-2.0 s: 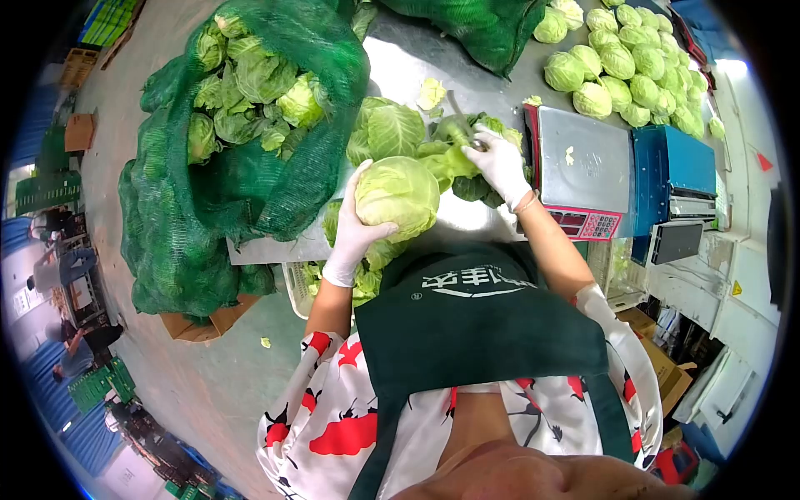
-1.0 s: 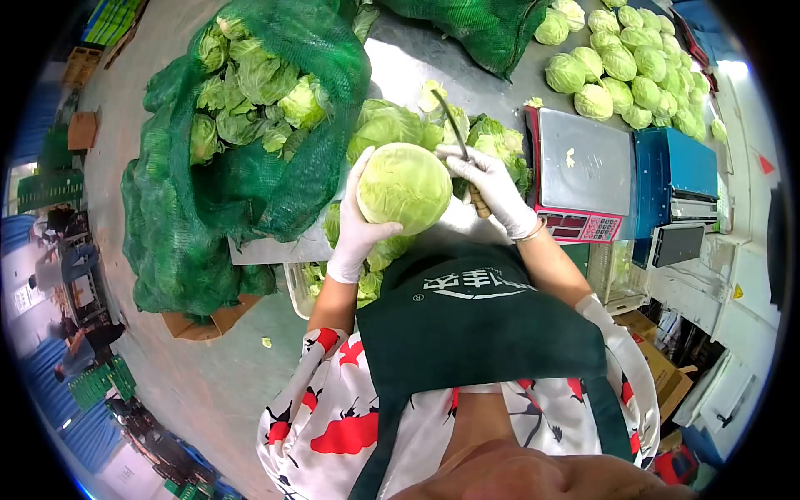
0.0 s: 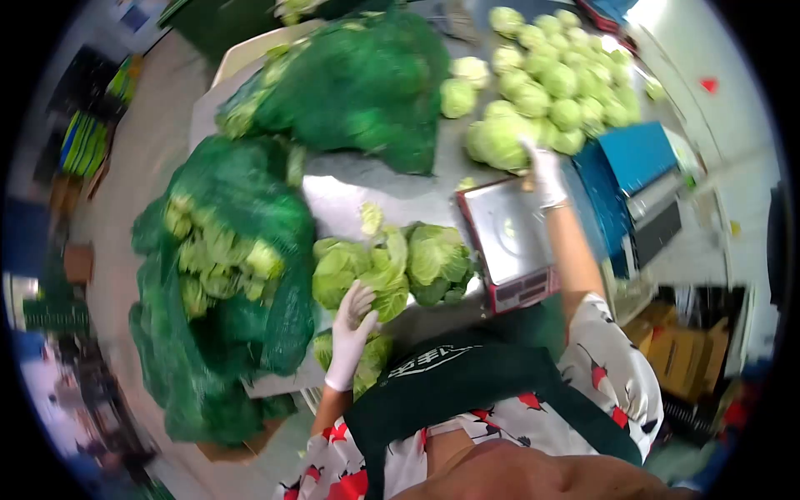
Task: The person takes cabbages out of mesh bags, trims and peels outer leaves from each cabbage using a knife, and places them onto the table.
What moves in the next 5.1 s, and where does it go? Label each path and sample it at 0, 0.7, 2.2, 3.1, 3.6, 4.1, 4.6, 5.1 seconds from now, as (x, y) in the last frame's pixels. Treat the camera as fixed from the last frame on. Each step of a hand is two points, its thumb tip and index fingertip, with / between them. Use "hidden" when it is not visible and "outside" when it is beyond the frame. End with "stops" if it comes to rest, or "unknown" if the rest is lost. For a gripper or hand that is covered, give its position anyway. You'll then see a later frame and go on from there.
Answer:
knife with wooden handle: (530, 169) (461, 207) (408, 288) (410, 297) (403, 300) (385, 276) (391, 264) (393, 263)
green cabbage: (505, 141) (515, 117) stops
green cabbage: (218, 241) (212, 247) (368, 308) (377, 305) (364, 315) (355, 328) (361, 307) (348, 318)
left hand: (377, 313)/(359, 279) (225, 251)/(201, 257) (386, 318)/(353, 299) (393, 319)/(359, 312) (374, 326)/(343, 319) (346, 327)/(339, 318) (362, 309)/(346, 303) (371, 324)/(323, 316)
right hand: (520, 139)/(521, 146) (454, 214)/(453, 209) (409, 299)/(404, 290) (416, 308)/(424, 302) (405, 316)/(398, 287) (390, 296)/(393, 277) (392, 279)/(393, 270) (392, 281)/(394, 263)

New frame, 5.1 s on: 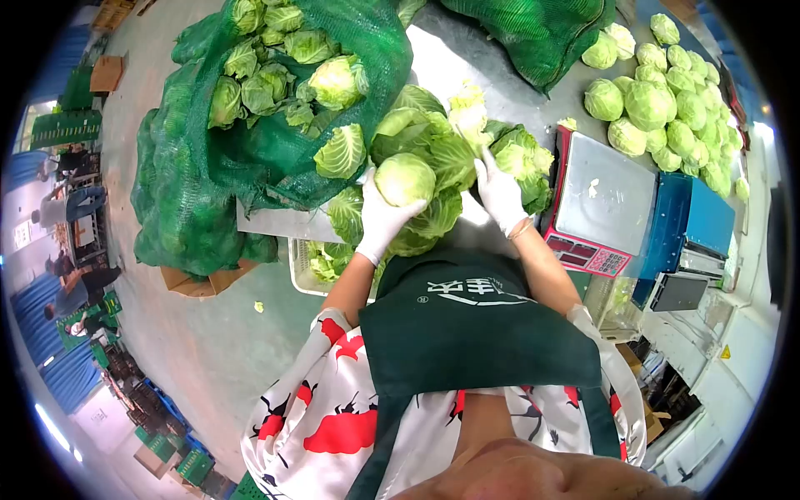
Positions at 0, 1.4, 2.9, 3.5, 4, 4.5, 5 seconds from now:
knife with wooden handle: (478, 150) (485, 129) (435, 173) hidden hidden (445, 170) (475, 155)
green cabbage: (405, 181) (399, 182) (408, 176) (394, 193) (385, 200) (409, 191) (414, 177)
left hand: (420, 200)/(370, 168) (405, 205)/(374, 172) (418, 205)/(380, 156) (401, 221)/(361, 184) (375, 200)/(371, 195) (399, 228)/(381, 159) (412, 201)/(395, 153)
right hand: (469, 167)/(477, 150) (486, 144)/(498, 128) (425, 178)/(446, 151) (408, 191)/(435, 156) (417, 209)/(404, 168) (446, 182)/(434, 166) (465, 188)/(466, 160)

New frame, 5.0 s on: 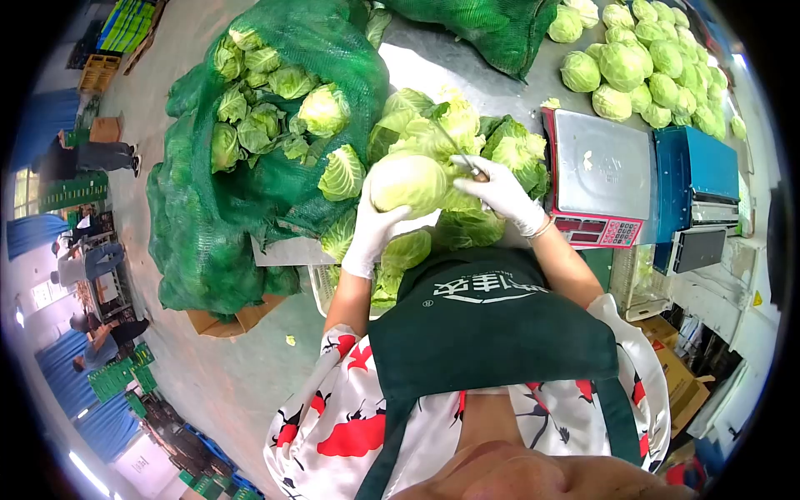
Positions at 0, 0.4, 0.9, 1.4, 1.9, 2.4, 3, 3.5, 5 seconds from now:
knife with wooden handle: (460, 152) (430, 174) (457, 157) (484, 141) (466, 140) (457, 178) (448, 148) (487, 127) (580, 106)
green cabbage: (408, 185) (419, 179) (424, 179) (398, 190) (382, 194) (391, 182) (393, 178) (393, 178) (532, 72)
left hand: (409, 207)/(386, 166) (440, 205)/(391, 161) (441, 203)/(388, 164) (401, 216)/(368, 172) (403, 210)/(399, 170) (368, 194)/(391, 160) (341, 182)/(387, 160) (341, 182)/(385, 160) (375, 148)/(387, 126)
right hand: (457, 185)/(453, 159) (437, 187)/(448, 164) (434, 177)/(440, 160) (486, 145)/(481, 147) (451, 173)/(456, 136) (450, 201)/(444, 185) (435, 175)/(435, 154) (485, 153)/(479, 155) (555, 81)/(562, 82)

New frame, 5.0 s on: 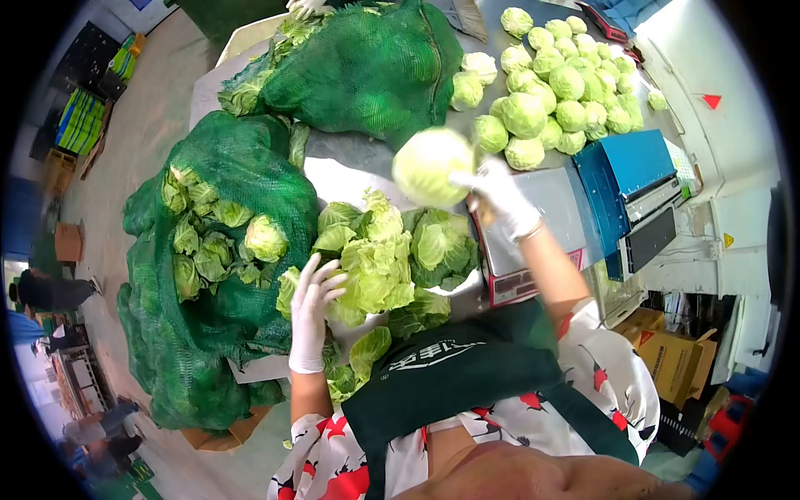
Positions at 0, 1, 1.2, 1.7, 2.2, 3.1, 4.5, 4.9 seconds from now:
knife with wooden handle: (480, 187) (496, 55) (472, 83) (405, 264) (384, 274) (387, 265) (404, 258) (369, 281)
green cabbage: (434, 167) (494, 76) stops
pale green cabbage: (265, 237) (256, 232) (252, 241) (346, 285) (369, 279) (357, 299) (357, 312) (358, 301)
left hand: (311, 282)/(318, 256) (264, 228)/(256, 239) (247, 247)/(252, 243) (358, 300)/(320, 273) (381, 287)/(341, 267) (364, 310)/(336, 307) (346, 309)/(350, 297) (370, 302)/(323, 292)
right hand: (450, 177)/(462, 168) (488, 67)/(490, 64) (463, 99)/(464, 100) (404, 274)/(399, 252) (401, 290)/(408, 285) (394, 278)/(411, 283) (406, 268)/(406, 260) (383, 289)/(378, 268)

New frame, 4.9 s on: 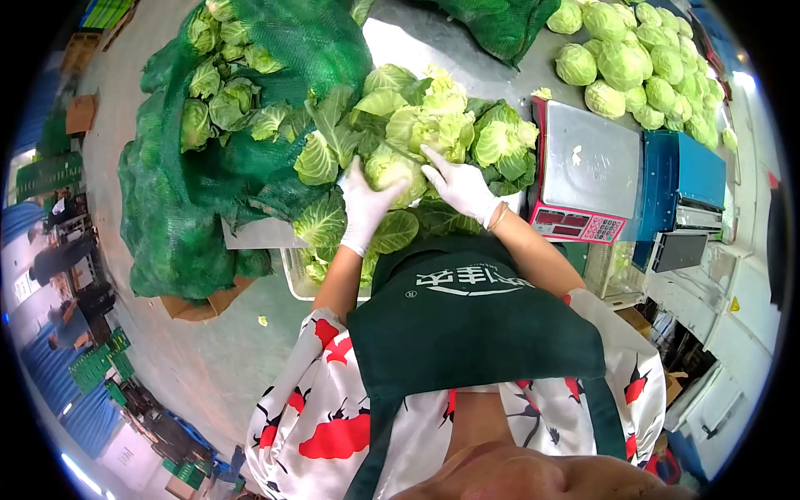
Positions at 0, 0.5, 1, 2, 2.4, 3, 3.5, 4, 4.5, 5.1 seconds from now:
knife with wooden handle: (412, 157) (394, 154) (379, 179) (392, 156) (412, 132) (430, 149) (399, 132) (443, 105) (411, 165) (393, 166)
pale green cabbage: (394, 176) (392, 160) (366, 203) (394, 170) (400, 163) (397, 164) (391, 182) (393, 193) (399, 183) (396, 176)
left hand: (405, 183)/(352, 159) (415, 192)/(363, 151) (365, 216)/(366, 210) (417, 198)/(363, 152) (414, 194)/(366, 148) (407, 192)/(366, 149) (398, 213)/(357, 169) (403, 208)/(373, 182) (418, 207)/(372, 163) (417, 201)/(370, 160)
right hand: (426, 171)/(426, 147) (409, 160)/(410, 140) (401, 191)/(393, 166) (406, 166)/(404, 142) (414, 140)/(419, 127) (425, 158)/(430, 147) (392, 160)/(409, 155) (423, 125)/(435, 132) (417, 180)/(417, 156) (406, 176)/(407, 154)

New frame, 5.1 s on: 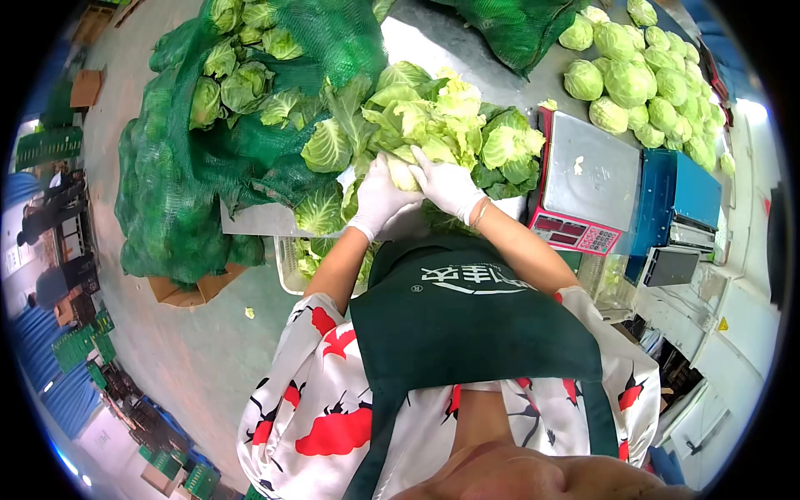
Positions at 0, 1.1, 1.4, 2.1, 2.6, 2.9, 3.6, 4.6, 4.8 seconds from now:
knife with wooden handle: (402, 160) (458, 147) (447, 130) (642, 51) (597, 28) (591, 39) (568, 73) (475, 166) (465, 155)
pale green cabbage: (405, 169) (363, 160) (416, 163) (608, 45) (621, 39) stops
leafy green cabbage: (245, 87) (245, 87) (245, 87) (245, 87) (245, 87) (245, 87) (248, 84) (430, 142) (432, 141)
left hand: (422, 196)/(379, 153) (320, 165)/(383, 154) (385, 164)/(401, 150) (441, 143)/(441, 126) (428, 140)/(424, 116) (380, 127)/(369, 99) (241, 68)/(248, 82) (443, 175)/(400, 116) (445, 168)/(403, 115)
right hand: (415, 170)/(416, 150) (437, 152)/(438, 129) (427, 175)/(441, 120) (612, 48)/(628, 44) (582, 42)/(608, 31) (598, 47)/(610, 47) (552, 85)/(548, 89) (472, 173)/(480, 172) (464, 172)/(472, 168)

